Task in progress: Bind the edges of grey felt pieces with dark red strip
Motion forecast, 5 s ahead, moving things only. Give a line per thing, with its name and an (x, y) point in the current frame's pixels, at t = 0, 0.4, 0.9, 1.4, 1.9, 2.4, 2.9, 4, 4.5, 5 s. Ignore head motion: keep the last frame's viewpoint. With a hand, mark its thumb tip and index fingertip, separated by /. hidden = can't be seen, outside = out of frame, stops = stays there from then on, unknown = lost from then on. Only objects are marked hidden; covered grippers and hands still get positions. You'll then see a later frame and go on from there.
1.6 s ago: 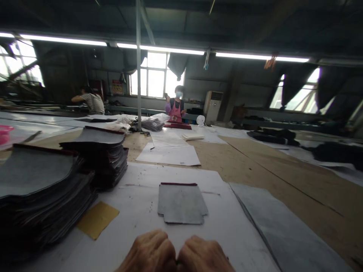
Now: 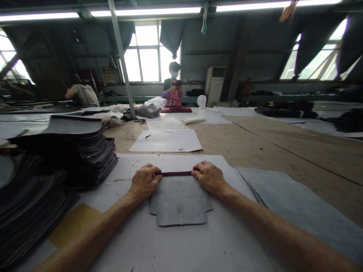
grey felt piece with dark red edge: (180, 199) (180, 203) (181, 205) (189, 197) (186, 194) stops
grey felt piece with dark red edge: (298, 212) (298, 212) (298, 212) (298, 212) (298, 212) (298, 212) (298, 212) hidden hidden outside
left hand: (160, 175)/(161, 174) (158, 175)/(158, 175) (160, 178)/(161, 177) (184, 200)/(185, 182) (185, 200)/(185, 185) outside/(291, 262) outside outside outside (254, 218)/(260, 259)
right hand: (194, 171)/(193, 170) (194, 170)/(193, 168) (188, 171)/(187, 172) (197, 171)/(200, 168) outside/(344, 267) outside outside unknown

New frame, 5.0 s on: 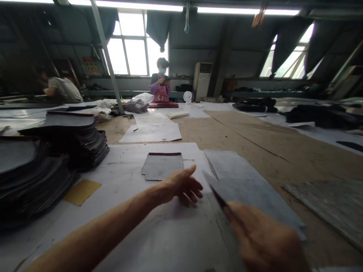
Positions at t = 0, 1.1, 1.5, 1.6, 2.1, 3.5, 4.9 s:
grey felt piece with dark red edge: (252, 201) (183, 246) (183, 246) (185, 246) (186, 245) (187, 244) (173, 245)
left hand: (196, 169)/(202, 193) (166, 202)/(177, 191) (172, 199)/(183, 201) (171, 200)/(182, 203) (170, 208)/(180, 210) (172, 207)/(183, 210) (155, 204)/(164, 204)
right hand: (227, 224)/(214, 215) (196, 204)/(189, 199) (197, 200)/(189, 199) (197, 202)/(189, 200) (197, 207)/(189, 207) (213, 204)/(202, 205) (183, 208)/(174, 202)

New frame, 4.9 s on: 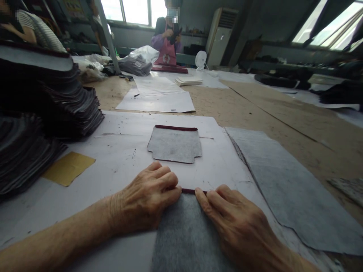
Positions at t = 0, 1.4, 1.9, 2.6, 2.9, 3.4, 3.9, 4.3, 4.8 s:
grey felt piece with dark red edge: (190, 238) (182, 232) (185, 225) (181, 231) (192, 232) (183, 229) (182, 214) (183, 212) (177, 197)
left hand: (170, 195)/(181, 195) (158, 199)/(170, 197) (163, 224)/(169, 210) (162, 225)/(166, 216) (162, 230)/(168, 220) (165, 204)/(175, 182) (167, 175)/(160, 185) (162, 167)/(155, 176) (155, 159)/(147, 169)
right hand: (212, 207)/(195, 193) (190, 200)/(174, 189) (188, 198)/(168, 187) (180, 196)/(164, 190) (194, 180)/(189, 186) (192, 191)/(192, 195) (199, 179)/(203, 187) (209, 172)/(212, 176) (211, 165)/(215, 171)

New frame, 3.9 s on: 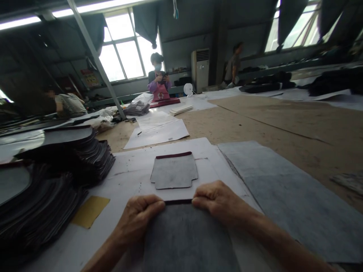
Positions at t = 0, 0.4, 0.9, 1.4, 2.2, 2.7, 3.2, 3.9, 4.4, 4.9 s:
grey felt piece with dark red edge: (186, 242) (186, 239) (177, 223) (176, 173) stops
grey felt piece with dark red edge: (281, 193) (281, 193) (281, 193) (281, 193) (281, 193) (281, 193) (281, 193) (282, 181) (265, 195) (246, 211)
left hand: (165, 203)/(162, 214) (159, 197)/(157, 206) (152, 191)/(148, 201) (159, 154)/(160, 157) (158, 157)/(161, 160) unknown
right hand: (194, 202)/(199, 209) (201, 194)/(205, 197) (198, 187)/(204, 191) (186, 150)/(190, 153) (187, 147)/(191, 151) (271, 169)/(267, 172) (326, 254)/(307, 245) (303, 219)/(305, 228) unknown

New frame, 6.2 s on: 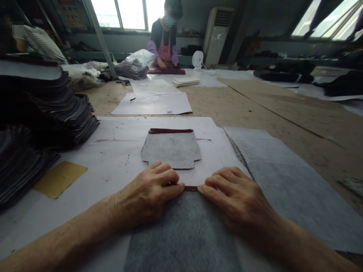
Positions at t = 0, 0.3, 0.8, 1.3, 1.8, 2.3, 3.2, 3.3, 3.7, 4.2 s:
grey felt piece with dark red edge: (184, 234) (183, 232) (185, 229) (185, 226) (185, 228) (176, 234) (161, 230) (161, 228) (163, 231) (159, 233)
left hand: (173, 189)/(186, 190) (174, 193)/(186, 192) (175, 192)/(184, 193) (174, 191)/(186, 193) (175, 192)/(185, 195) (175, 194)/(185, 193) (148, 194)/(157, 199) (147, 191)/(157, 196) (141, 187)/(148, 196) (143, 191)/(144, 197)
right hand: (209, 191)/(200, 192) (208, 194)/(198, 193) (222, 195)/(211, 194) (223, 192)/(216, 187) (240, 191)/(221, 190) (199, 200)/(188, 198) (177, 196)/(169, 196) (176, 195)/(167, 194) (178, 194)/(165, 187) (166, 195)/(158, 199)

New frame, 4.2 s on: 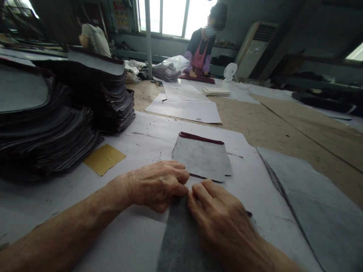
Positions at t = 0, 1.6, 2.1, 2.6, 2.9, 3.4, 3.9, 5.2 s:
grey felt piece with dark red edge: (190, 240) (197, 243) (195, 212) (204, 203) (233, 176) (201, 156) (200, 157) (221, 161)
grey felt piece: (316, 208) (316, 208) (316, 208) (316, 208) (316, 208) (316, 208) (316, 208) (327, 212)
left hand: (175, 193)/(176, 199) (168, 225)/(188, 211) unknown
right hand: (201, 204)/(190, 205) (199, 198)/(198, 198) (197, 203)/(197, 206) (234, 184)/(238, 192) (264, 144)/(269, 154) (221, 138)/(225, 143) (240, 132)/(236, 138) outside

